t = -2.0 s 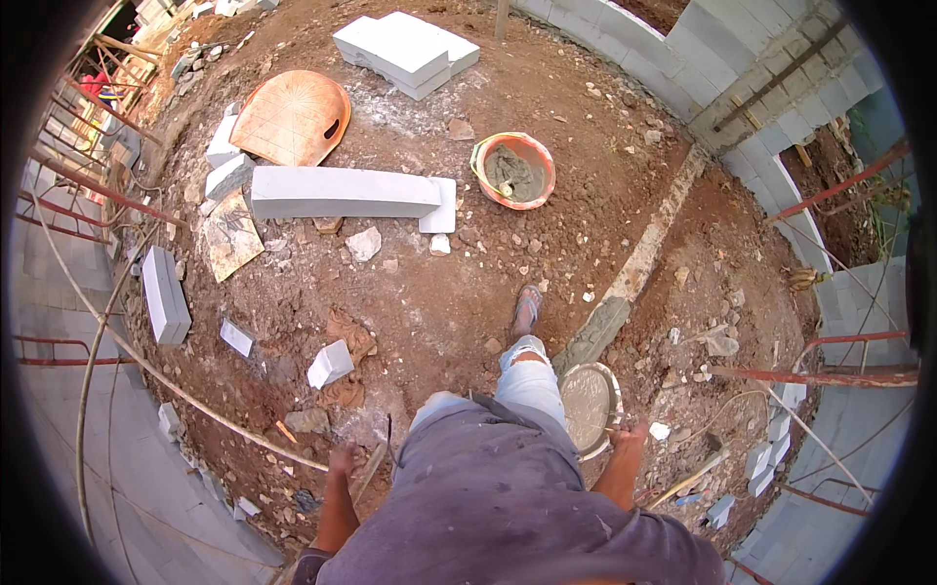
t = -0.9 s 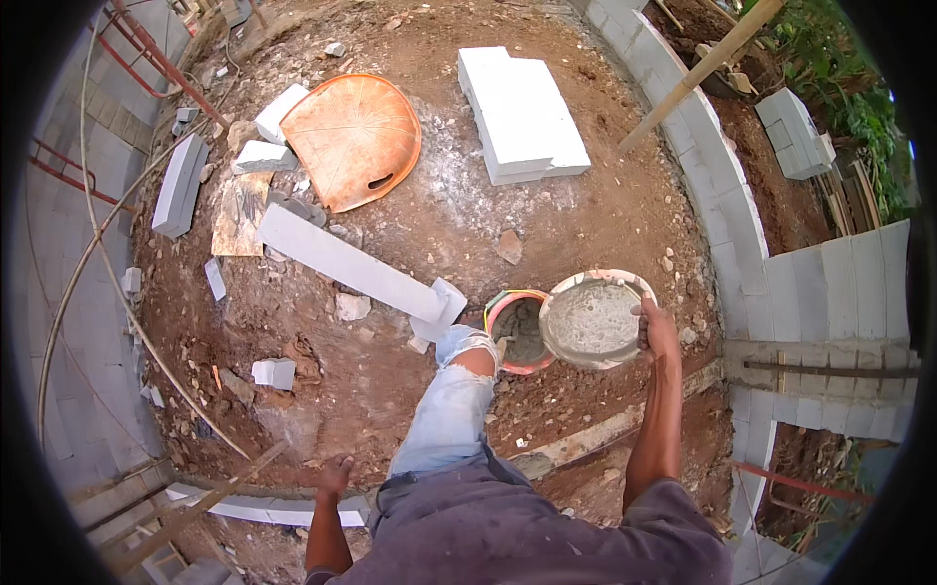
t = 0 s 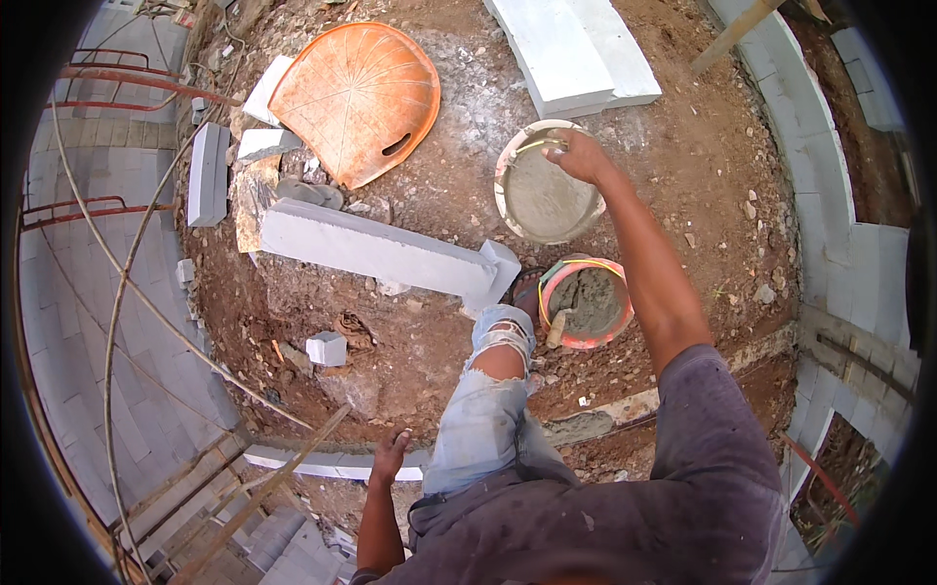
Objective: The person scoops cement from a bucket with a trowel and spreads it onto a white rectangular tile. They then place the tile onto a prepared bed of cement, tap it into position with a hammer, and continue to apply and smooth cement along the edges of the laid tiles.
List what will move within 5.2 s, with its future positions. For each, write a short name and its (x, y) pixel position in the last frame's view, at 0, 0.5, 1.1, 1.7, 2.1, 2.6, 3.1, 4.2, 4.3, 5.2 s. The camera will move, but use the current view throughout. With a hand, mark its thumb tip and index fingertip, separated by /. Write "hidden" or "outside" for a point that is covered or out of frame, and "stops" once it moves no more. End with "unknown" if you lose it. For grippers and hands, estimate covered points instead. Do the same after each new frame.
wooden-handled trowel: (562, 317) (569, 313) (636, 337) (684, 361) (590, 319) (531, 201) (538, 231) (461, 278) (467, 281) (470, 327)
long white rectangular block: (375, 250) (375, 250) (375, 250) (375, 250) (375, 250) (376, 248) (379, 247) (376, 247) (375, 252) (392, 276)
left hand: (405, 435)/(404, 428) (415, 485)/(411, 475) (401, 482)/(401, 474) (385, 476)/(378, 462) (274, 330)/(268, 310) (264, 197)/(286, 195) (266, 187)/(293, 192) (257, 189)/(274, 188) (256, 194)/(274, 193) (255, 224)/(274, 219)
right hand: (550, 152)/(561, 135) (547, 315)/(551, 324) (627, 340)/(640, 339) (626, 379)/(632, 372) (585, 365)/(600, 345) (535, 232)/(548, 223) (552, 278)/(556, 266) (477, 324)/(484, 306) (482, 326)/(490, 309) (469, 372)/(478, 360)

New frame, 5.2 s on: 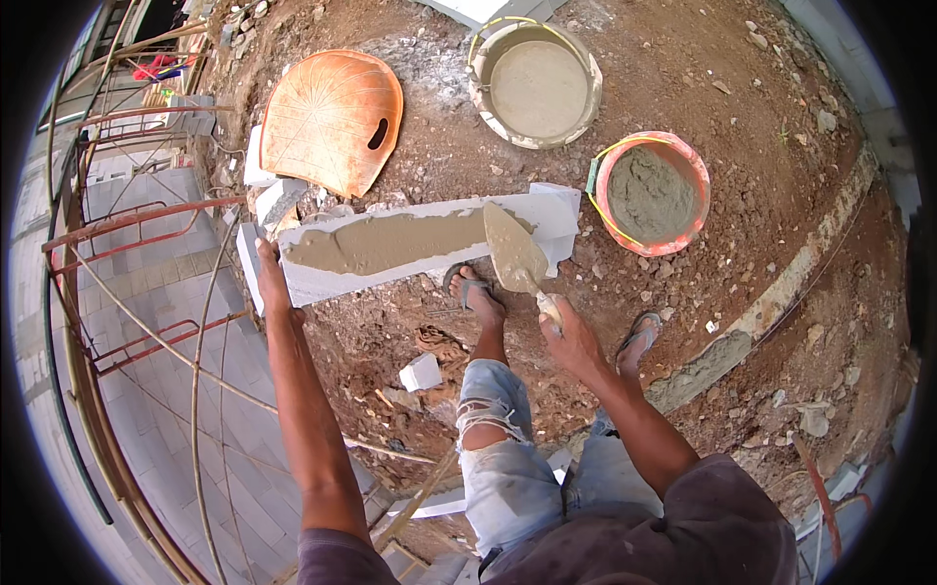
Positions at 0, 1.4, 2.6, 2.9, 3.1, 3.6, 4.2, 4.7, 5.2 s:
wooden-handled trowel: (521, 260) (429, 293) (612, 234) (604, 159) (560, 97) (551, 97) (333, 276) (302, 285) (303, 324)
long white rectangular block: (416, 243) (435, 244) (450, 261) (418, 269) (415, 277) (433, 244) (509, 166) stops
left hand: (257, 240)/(286, 238) (270, 239)/(303, 230) (323, 251)/(332, 242) (311, 277)/(297, 247) (305, 274)/(300, 249) (272, 262)/(303, 220) (284, 254)/(311, 196) (284, 271)/(306, 205) (298, 277)/(319, 223)
right hand: (544, 317)/(553, 301) (479, 361)/(471, 358) (630, 295)/(635, 285) (629, 211)/(637, 192) (592, 135)/(601, 121) (600, 123)/(602, 126) (511, 386)/(502, 262) (435, 356)/(379, 256) (461, 417)/(403, 351)

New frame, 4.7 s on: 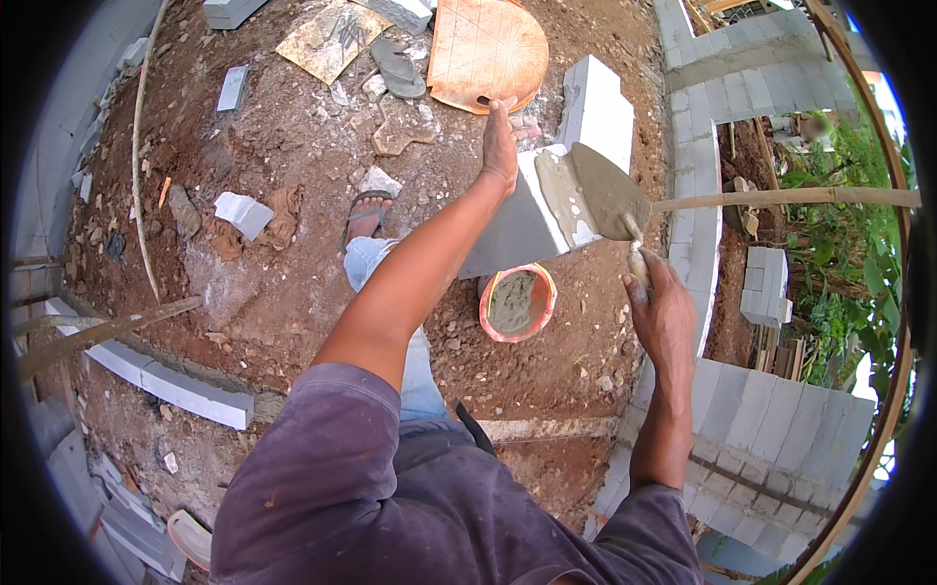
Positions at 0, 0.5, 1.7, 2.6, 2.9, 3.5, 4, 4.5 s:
wooden-handled trowel: (615, 205) (599, 208) (509, 326) stops
long white rectangular block: (530, 216) (538, 213) (478, 205) (506, 215) (501, 221) (514, 255) (528, 287) (506, 332)
left hand: (490, 98)/(514, 99) (481, 109)/(506, 114) (460, 86)/(462, 119) (514, 131)/(477, 169) (466, 149)/(473, 173) (494, 277)/(502, 304) (524, 318)/(540, 338) (484, 382)/(482, 387)
right hand: (632, 278)/(648, 251) (615, 297)/(630, 268) (458, 295)/(449, 296) (565, 220)/(550, 218) (513, 141)/(503, 164) (467, 214)/(490, 231) (469, 266)/(486, 263) (497, 326)/(513, 292)

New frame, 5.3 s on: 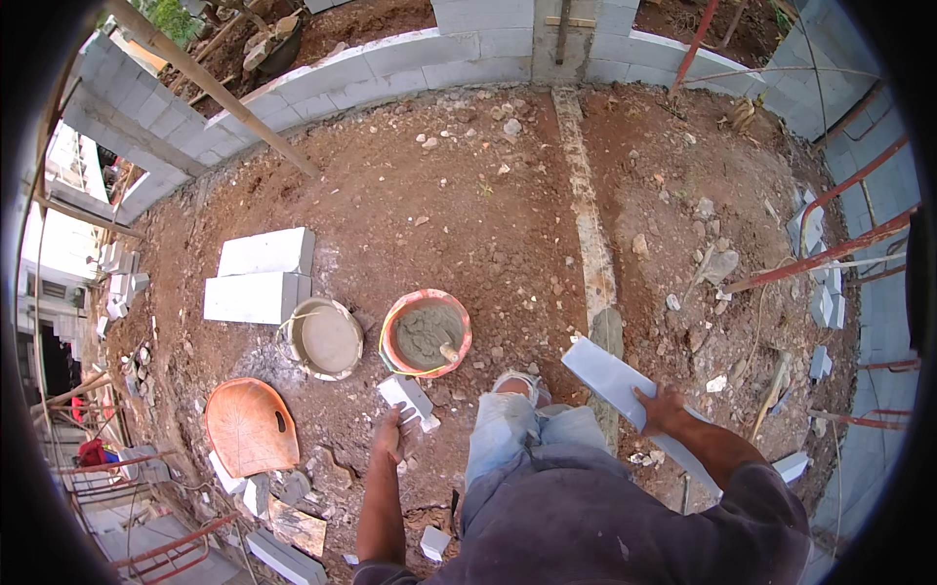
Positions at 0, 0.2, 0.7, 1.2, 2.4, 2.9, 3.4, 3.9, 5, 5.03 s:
long white rectangular block: (640, 402) (637, 425) (624, 498) (611, 506) (613, 458) (608, 459) (606, 461) (601, 441) stops
left hand: (393, 406)/(404, 403) (405, 338)/(412, 340) (454, 303)/(449, 298) (594, 435)/(637, 434) (606, 394)/(633, 406) (599, 396)/(627, 408) (595, 390)/(623, 404) stops
right hand: (637, 439)/(636, 388) (631, 461)/(649, 411) (599, 524)/(635, 491) (589, 521)/(623, 492) (600, 463)/(620, 447) (598, 463)/(616, 446) (608, 486)/(614, 485) (576, 510)/(581, 505) (622, 492)/(623, 491) (626, 495)/(628, 494)

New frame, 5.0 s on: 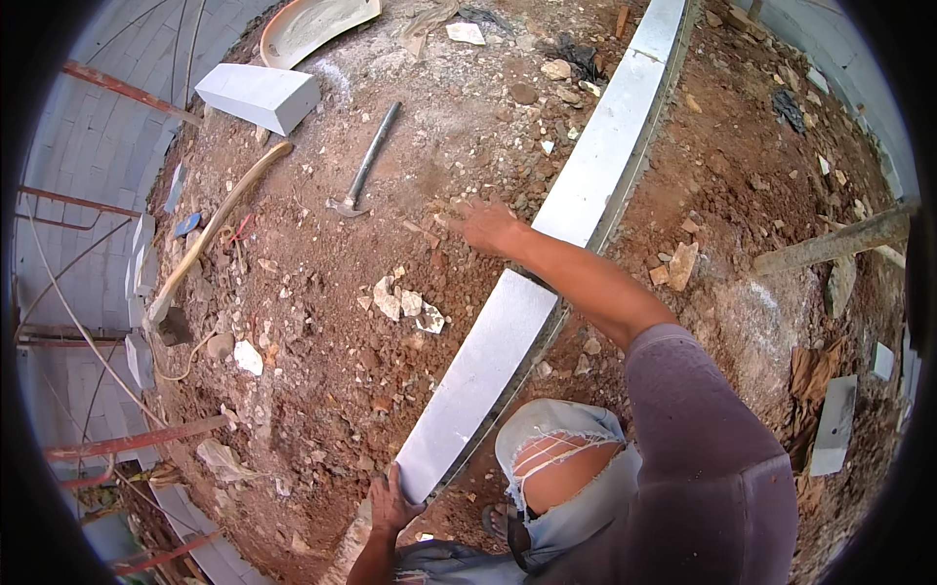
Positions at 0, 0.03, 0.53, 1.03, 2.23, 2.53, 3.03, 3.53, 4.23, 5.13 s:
long white rectangular block: (476, 383) (477, 382) (476, 372) (481, 381) (467, 373) (471, 373) (472, 373) (475, 366) (455, 401) (455, 401)
metal claw hammer: (369, 162) (369, 162) (369, 162) (369, 162) (369, 162) (369, 162) (369, 162) (369, 162) (369, 162) (390, 144)
left hand: (424, 508)/(392, 465) (424, 507)/(392, 465) (425, 503)/(392, 458) (426, 506)/(392, 461) (414, 495)/(386, 447) (418, 496)/(391, 447) (421, 499)/(394, 448) (419, 496)/(397, 447) (471, 385)/(446, 379) (469, 374)/(456, 381)
right hand: (484, 246)/(482, 241) (479, 237)/(475, 231) (503, 257)/(499, 256) (586, 180)/(576, 182) (513, 361)/(454, 360) (518, 360)/(459, 363) (394, 386)/(420, 358) (446, 303)/(465, 313) (453, 215)/(465, 223) (412, 124)/(394, 118)

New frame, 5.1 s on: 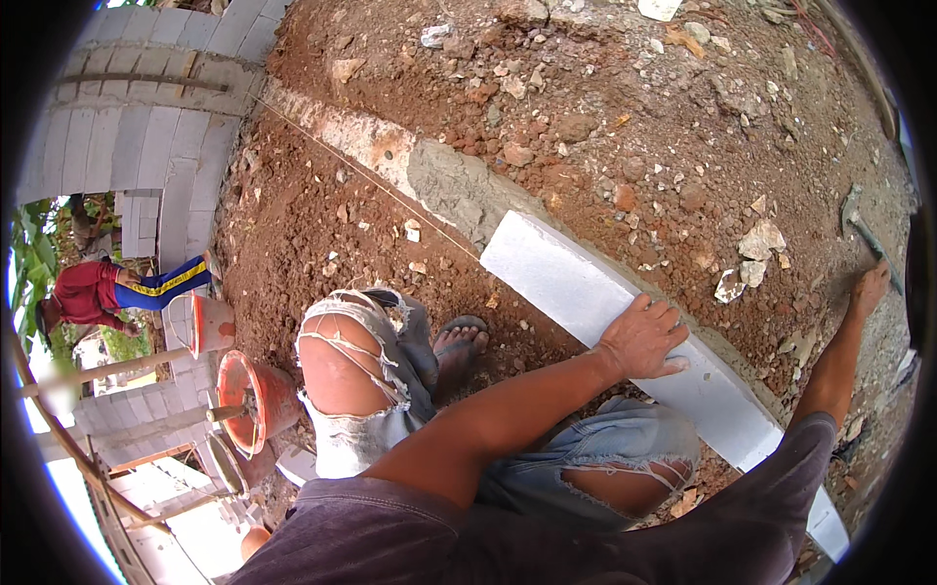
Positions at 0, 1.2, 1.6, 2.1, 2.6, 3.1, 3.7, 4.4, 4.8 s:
metal claw hammer: (870, 241) outside (733, 582) (747, 544) (758, 563) (748, 564) (718, 504) (717, 482) outside
left hand: (684, 364)/(673, 334) (627, 356)/(681, 302) (601, 334)/(677, 314) (593, 338)/(674, 314) (692, 375)/(734, 340) (690, 380)/(732, 344) (692, 386)/(733, 350) (697, 384)/(737, 346) (526, 219)/(545, 171)
right hand: (874, 263)/(882, 243) outside/(739, 572) (737, 537)/(752, 524) (717, 512)/(739, 507) (729, 524)/(751, 517) (701, 526)/(729, 524) (677, 489)/(704, 486) (678, 484)/(703, 479) (682, 554)/(720, 511)

